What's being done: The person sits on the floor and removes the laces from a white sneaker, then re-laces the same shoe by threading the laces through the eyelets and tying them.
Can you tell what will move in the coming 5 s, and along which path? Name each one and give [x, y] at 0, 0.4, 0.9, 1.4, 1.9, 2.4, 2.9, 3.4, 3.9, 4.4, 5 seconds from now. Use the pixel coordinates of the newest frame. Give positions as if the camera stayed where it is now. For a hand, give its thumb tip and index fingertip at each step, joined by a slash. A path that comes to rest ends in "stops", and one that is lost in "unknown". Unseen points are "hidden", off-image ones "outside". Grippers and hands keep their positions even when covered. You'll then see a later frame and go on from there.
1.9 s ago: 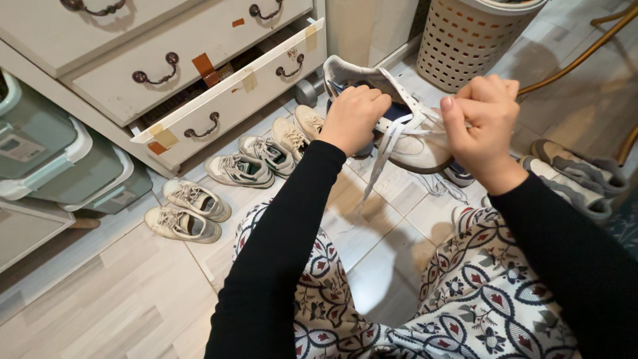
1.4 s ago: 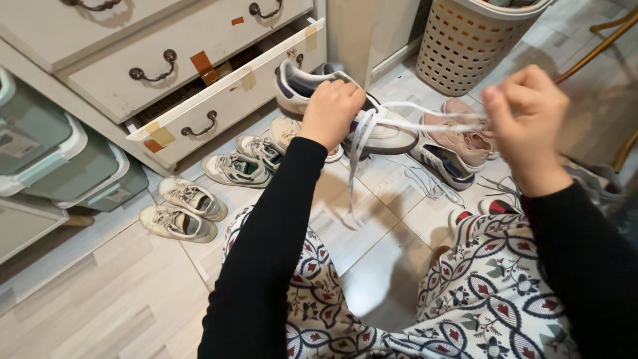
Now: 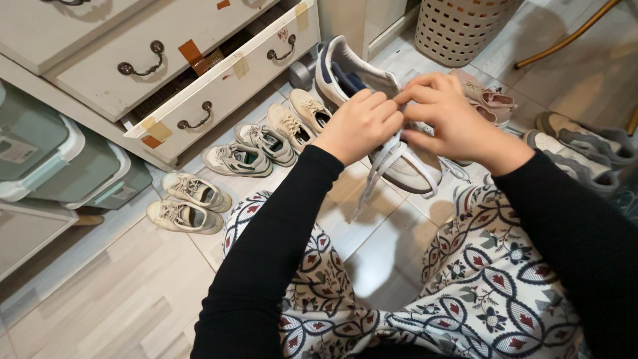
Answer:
white sneaker with navy tongue: [377, 120] [388, 134] [384, 136] [351, 108] [319, 97] [341, 107] [344, 99] [339, 108] [346, 99] [336, 103] [342, 94]
white shoelace: [394, 152] [419, 142] [397, 161] [379, 122] [348, 115] [382, 124] [368, 112] [378, 122] [366, 112] [377, 120] [373, 101]
left hand: [392, 124]/[389, 122] [400, 141]/[396, 141] [393, 141]/[391, 139] [363, 103]/[363, 101] [316, 84]/[320, 83] [366, 103]/[367, 99] [337, 98]/[342, 88] [358, 99]/[361, 94] [342, 95]/[347, 85] [359, 96]/[362, 92] [335, 90]/[335, 81]
right hand: [405, 138]/[400, 123] [472, 49]/[471, 53] [455, 81]/[454, 51] [392, 133]/[398, 128] [404, 173]/[404, 166] [394, 124]/[395, 119] [401, 132]/[399, 127] [393, 124]/[397, 113] [395, 128]/[398, 125] [391, 127]/[402, 113] [409, 120]/[412, 116]

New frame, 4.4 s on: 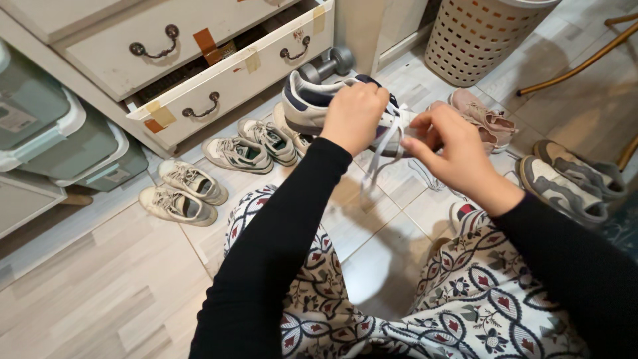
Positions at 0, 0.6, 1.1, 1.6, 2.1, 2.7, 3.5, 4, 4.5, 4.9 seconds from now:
white sneaker with navy tongue: [351, 114] [358, 105] [359, 121] [353, 108] [357, 115] [367, 103] [378, 102] [390, 128] [404, 147] [427, 146]
white shoelace: [392, 135] [392, 116] [404, 139] [396, 117] [409, 152] [404, 135] [417, 115] [431, 130] [451, 128] [460, 131]
left hand: [375, 110]/[378, 106] [351, 101]/[353, 92] [384, 119]/[387, 114] [347, 100]/[351, 91] [382, 112]/[385, 108] [364, 101]/[370, 94] [388, 114]/[384, 115] [400, 138]/[402, 136] [405, 164]/[408, 161] [420, 142]/[423, 135]
right hand: [406, 143]/[417, 131] [424, 138]/[427, 134] [411, 141]/[418, 132] [431, 129]/[435, 129] [412, 133]/[416, 131] [418, 148]/[423, 151] [428, 132]/[431, 108] [449, 112]/[454, 112] [499, 101]/[504, 109] [507, 125]/[521, 112]

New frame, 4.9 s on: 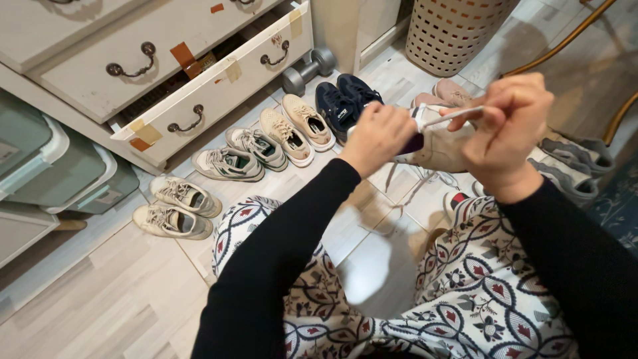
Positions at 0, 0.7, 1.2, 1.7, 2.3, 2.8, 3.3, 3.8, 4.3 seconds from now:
white sneaker with navy tongue: [411, 138] [369, 129] [369, 157] [354, 112] [358, 111] [366, 132] [381, 137] [363, 149] [369, 148]
white shoelace: [439, 121] [411, 127] [395, 141] [383, 119] [386, 117] [390, 146] [427, 141] [403, 152] [408, 146]
left hand: [404, 135]/[406, 127] [374, 100]/[371, 103] [379, 125]/[374, 126] [330, 95]/[335, 84] [362, 86]/[363, 84] [371, 102]/[373, 98] [378, 114]/[381, 108] [379, 118]/[379, 115] [382, 118]/[382, 119]
right hand: [483, 111]/[497, 96] [439, 113]/[438, 100] [396, 135]/[391, 125] [396, 195]/[388, 191] [426, 96]/[433, 78] [416, 111]/[414, 106] [487, 72]/[486, 73] [413, 126]/[409, 106] [417, 118]/[421, 116]

